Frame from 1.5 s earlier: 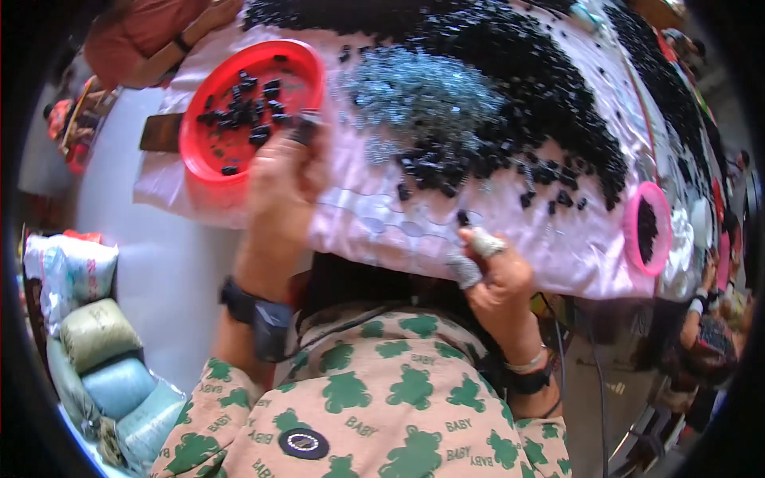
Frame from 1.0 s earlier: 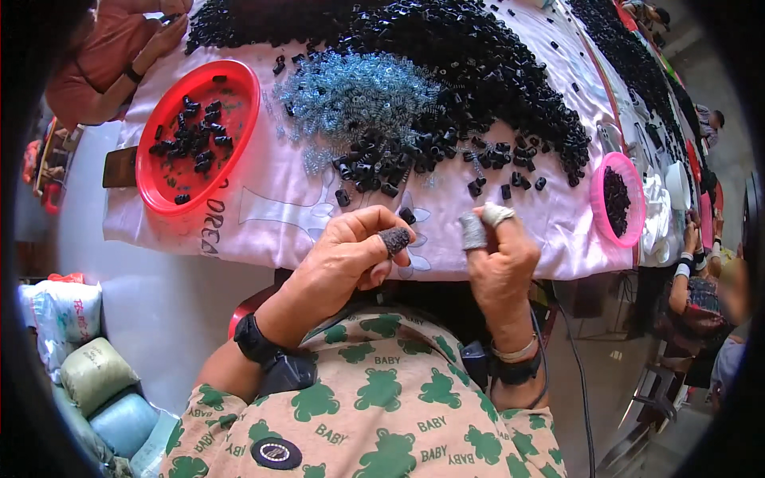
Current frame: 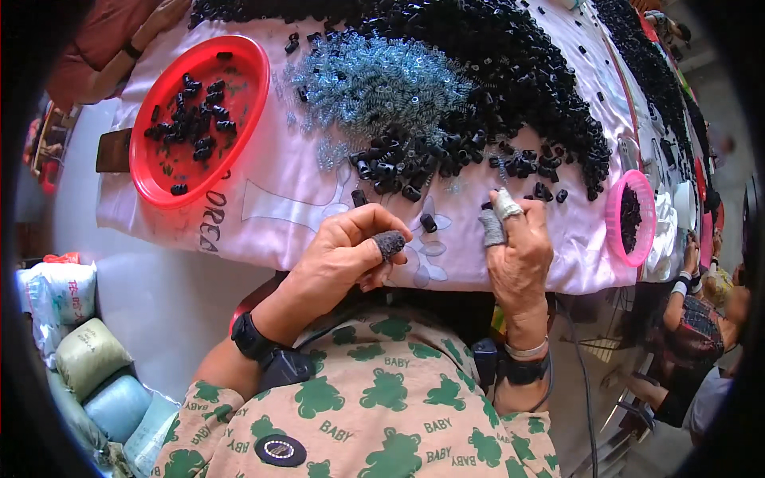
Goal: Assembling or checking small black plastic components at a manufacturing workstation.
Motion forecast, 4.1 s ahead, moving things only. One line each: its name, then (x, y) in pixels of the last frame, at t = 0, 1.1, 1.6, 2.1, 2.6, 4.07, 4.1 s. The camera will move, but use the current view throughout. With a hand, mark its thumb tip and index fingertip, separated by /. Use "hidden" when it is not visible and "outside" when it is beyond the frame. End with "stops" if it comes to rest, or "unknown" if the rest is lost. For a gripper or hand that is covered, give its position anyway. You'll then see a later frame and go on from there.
black plastic cylindrical housing: (488, 207) (424, 259) (402, 244) (407, 247) (401, 242) (420, 264) (420, 263)
left hand: (395, 239)/(406, 237) (415, 258)/(425, 243) (390, 241)/(401, 232) (397, 244)/(398, 239) (390, 242)/(393, 236) (417, 264)/(427, 257) (417, 263)/(427, 256)
right hand: (498, 222)/(497, 204) (443, 280)/(510, 210) (585, 233)/(593, 213) (554, 240)/(552, 216) (537, 235)/(539, 221) (453, 280)/(433, 250) (452, 280)/(433, 249)

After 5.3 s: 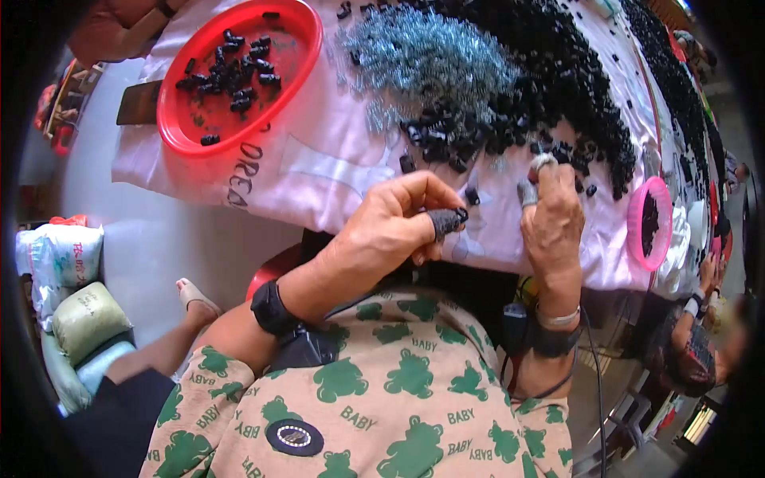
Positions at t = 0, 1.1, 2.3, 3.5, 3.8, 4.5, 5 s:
black plastic cylindrical housing: (460, 215) (470, 209) (471, 228) (466, 232) (470, 238) (471, 234) (464, 235)
small black plastic insert: hidden hidden (483, 222) (471, 226) (473, 232) (476, 228) (469, 230)
left hand: (455, 218)/(459, 214) (449, 222)/(466, 204) (457, 230)/(467, 221) (451, 240)/(455, 229) (450, 244)/(460, 237) (451, 244)/(459, 244) (447, 243)/(456, 241)
right hand: (546, 202)/(538, 176) (538, 189)/(536, 172) (489, 236)/(491, 211) (464, 243)/(477, 215) (461, 247)/(477, 222) (469, 246)/(485, 217) (456, 250)/(472, 222)

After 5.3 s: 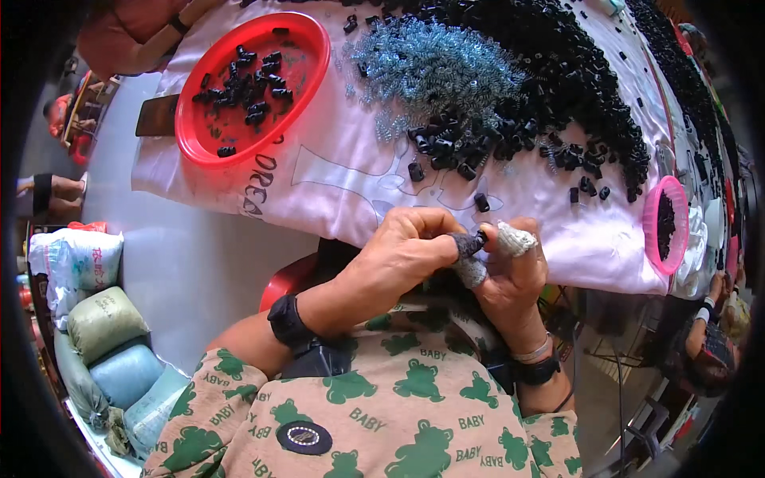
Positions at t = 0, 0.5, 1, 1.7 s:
black plastic cylindrical housing: (479, 239) (484, 254) (480, 248) (485, 254)
small black plastic insert: (483, 235) (485, 238) (488, 241) (489, 250)
right hand: (462, 255)/(484, 226) (453, 270)/(484, 233) (461, 263)/(488, 227) (461, 266)/(483, 242)

